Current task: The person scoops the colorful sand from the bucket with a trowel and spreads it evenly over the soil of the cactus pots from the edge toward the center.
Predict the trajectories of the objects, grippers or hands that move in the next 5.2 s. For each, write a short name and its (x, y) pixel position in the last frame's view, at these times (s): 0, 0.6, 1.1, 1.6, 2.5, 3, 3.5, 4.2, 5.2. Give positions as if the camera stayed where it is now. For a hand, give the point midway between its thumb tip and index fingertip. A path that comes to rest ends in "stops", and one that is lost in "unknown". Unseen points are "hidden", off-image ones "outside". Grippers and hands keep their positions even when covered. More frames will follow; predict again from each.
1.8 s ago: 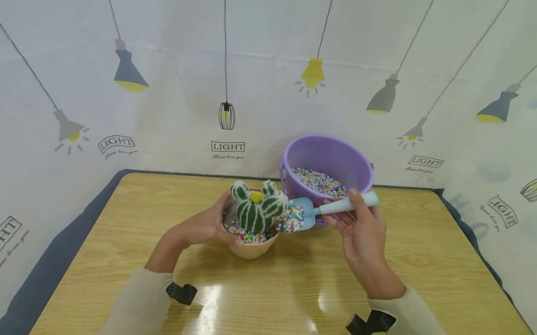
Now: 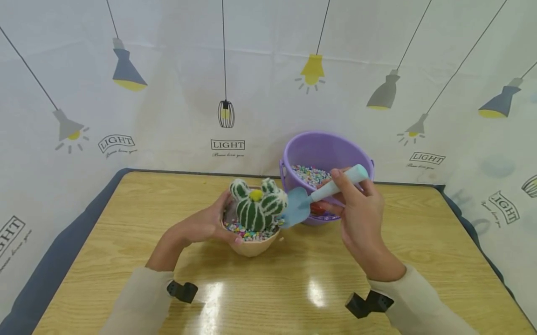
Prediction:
light blue plastic trowel: (309, 200) (310, 193) (310, 185) (349, 144) (345, 152) (339, 156) (337, 159) (335, 169) (332, 171)
peach pot with green cactus: (253, 223) (253, 223) (253, 223) (254, 223) (254, 219) (252, 215) (252, 215) stops
right hand: (334, 173) (331, 165) (331, 159) (375, 113) (341, 127) (339, 134) stops

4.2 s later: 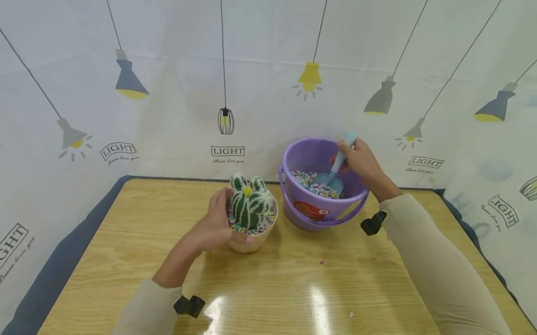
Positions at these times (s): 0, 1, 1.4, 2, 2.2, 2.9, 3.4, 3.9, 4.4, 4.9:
light blue plastic trowel: (333, 173) (331, 176) (330, 176) (330, 168) (332, 164) (351, 162) (350, 175) (344, 187) (332, 196) (319, 205)
right hand: (334, 146) (336, 143) (338, 142) (342, 138) (349, 135) (382, 138) (387, 152) (379, 167) (369, 175) (359, 184)

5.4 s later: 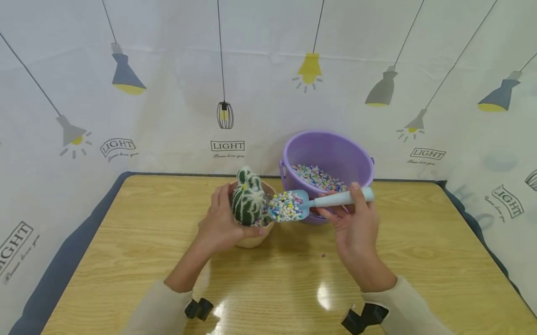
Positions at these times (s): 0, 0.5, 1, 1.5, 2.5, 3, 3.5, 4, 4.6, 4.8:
light blue plastic trowel: (310, 204) (304, 202) (303, 196) (299, 192) (298, 177) (332, 144) (339, 145) (331, 149) (325, 157) (324, 158)
right hand: (349, 183) (339, 179) (334, 173) (325, 170) (319, 157) (364, 116) (359, 117) (344, 125) (330, 137) (328, 138)

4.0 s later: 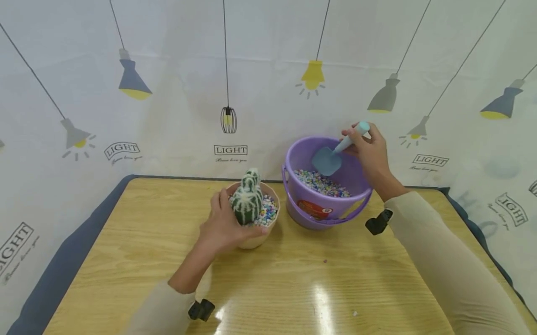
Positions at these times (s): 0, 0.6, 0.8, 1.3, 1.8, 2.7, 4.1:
light blue plastic trowel: (334, 154) (327, 162) (327, 163) (330, 170) (332, 174) stops
right hand: (346, 131) (332, 142) (331, 143) (331, 143) (339, 141) stops

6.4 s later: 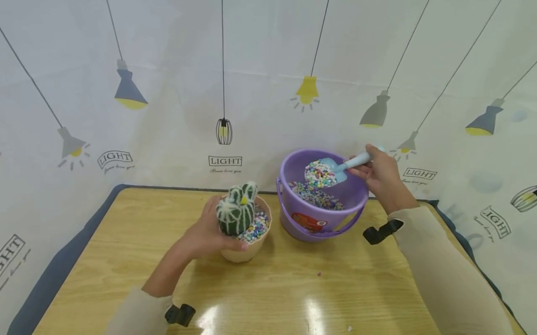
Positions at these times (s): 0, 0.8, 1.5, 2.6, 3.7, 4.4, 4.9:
light blue plastic trowel: (341, 168) (338, 185) (326, 203) (309, 211) (296, 207) (291, 206) (290, 199)
right hand: (363, 146) (366, 166) (362, 182) (342, 191) (324, 182) (317, 182) (310, 178)

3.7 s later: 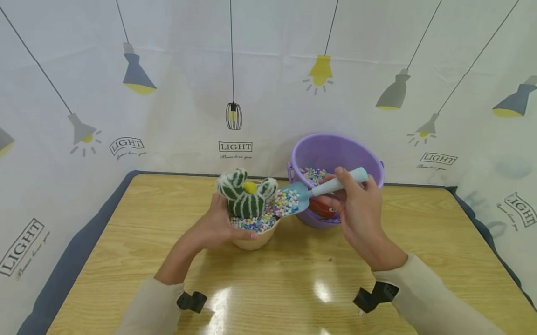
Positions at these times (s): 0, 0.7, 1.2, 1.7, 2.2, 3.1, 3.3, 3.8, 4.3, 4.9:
light blue plastic trowel: (308, 195) (303, 194) (302, 187) (296, 182) (305, 172) (346, 153) (347, 157) (340, 160) (339, 165) (335, 166)
right hand: (338, 169) (330, 170) (324, 165) (311, 164) (332, 146) (366, 127) (357, 129) (341, 140) (339, 142) (337, 143)

